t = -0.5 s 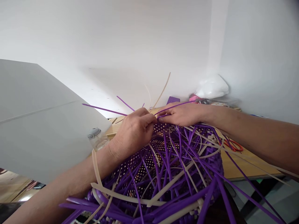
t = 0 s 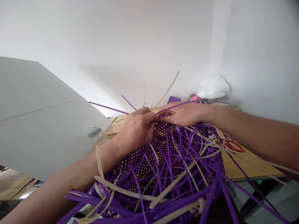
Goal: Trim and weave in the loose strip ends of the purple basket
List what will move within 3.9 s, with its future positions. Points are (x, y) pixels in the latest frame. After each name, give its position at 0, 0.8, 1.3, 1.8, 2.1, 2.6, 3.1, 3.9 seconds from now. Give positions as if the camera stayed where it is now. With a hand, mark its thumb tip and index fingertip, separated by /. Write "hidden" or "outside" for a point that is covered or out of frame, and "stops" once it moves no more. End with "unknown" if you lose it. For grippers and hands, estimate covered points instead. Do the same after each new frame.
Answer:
right hand: (158, 121)/(151, 122) (158, 120)/(152, 121) (158, 119)/(152, 121) (158, 120)/(152, 121) (159, 120)/(153, 122) (159, 119)/(154, 124) (159, 120)/(153, 122) (160, 120)/(158, 127)

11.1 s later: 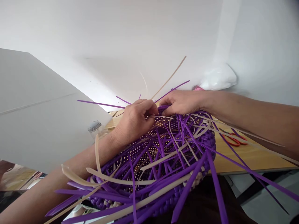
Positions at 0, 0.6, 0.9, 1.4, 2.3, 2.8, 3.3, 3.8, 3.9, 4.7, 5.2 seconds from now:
left hand: (149, 115)/(156, 116) (149, 116)/(155, 116) (156, 114)/(158, 115) (152, 115)/(155, 117) (154, 115)/(153, 117) (153, 115)/(153, 119) (152, 116)/(152, 118) (152, 115)/(153, 117) stops

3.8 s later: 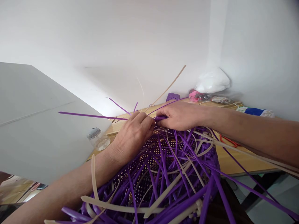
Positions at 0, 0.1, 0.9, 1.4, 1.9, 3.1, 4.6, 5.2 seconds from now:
purple woven basket: (153, 177) (153, 177) (153, 176) (154, 176) (153, 176) (158, 179) (159, 182) (157, 178)
right hand: (161, 123)/(161, 125) (161, 123)/(161, 124) (162, 125)/(159, 126) (162, 126)/(159, 126) (161, 126)/(158, 126) (161, 127)/(160, 128) (158, 122)/(157, 127) (153, 120)/(151, 123)

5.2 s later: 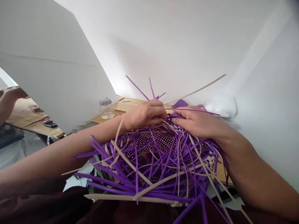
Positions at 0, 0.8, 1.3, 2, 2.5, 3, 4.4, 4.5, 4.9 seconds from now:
purple woven basket: (156, 159) (161, 149) (162, 148) (162, 148) (163, 148) (162, 148) stops
left hand: (164, 119)/(166, 121) (170, 115)/(171, 118) (172, 114)/(172, 116) (171, 113)/(171, 115) (168, 114)/(170, 117) (170, 113)/(171, 117) (174, 115)/(172, 116) stops
right hand: (172, 117)/(167, 118) (181, 115)/(176, 118) (177, 116)/(173, 117) (176, 118)/(174, 119) (175, 116)/(174, 120) (175, 117)/(173, 118) (176, 115)/(180, 120) stops

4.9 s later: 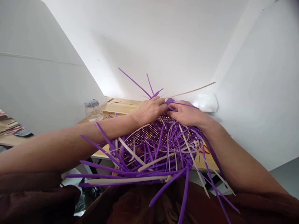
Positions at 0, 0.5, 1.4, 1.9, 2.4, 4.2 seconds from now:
purple woven basket: (155, 146) (153, 148) (150, 147) (148, 149) (150, 149) (151, 149)
left hand: (164, 111)/(163, 112) (162, 114)/(161, 113) (158, 129)/(158, 130) (153, 121)/(159, 122) (157, 113)/(159, 119) (162, 134)/(163, 139)
right hand: (167, 112)/(171, 116) (166, 114)/(167, 117) (166, 114)/(165, 115) stops

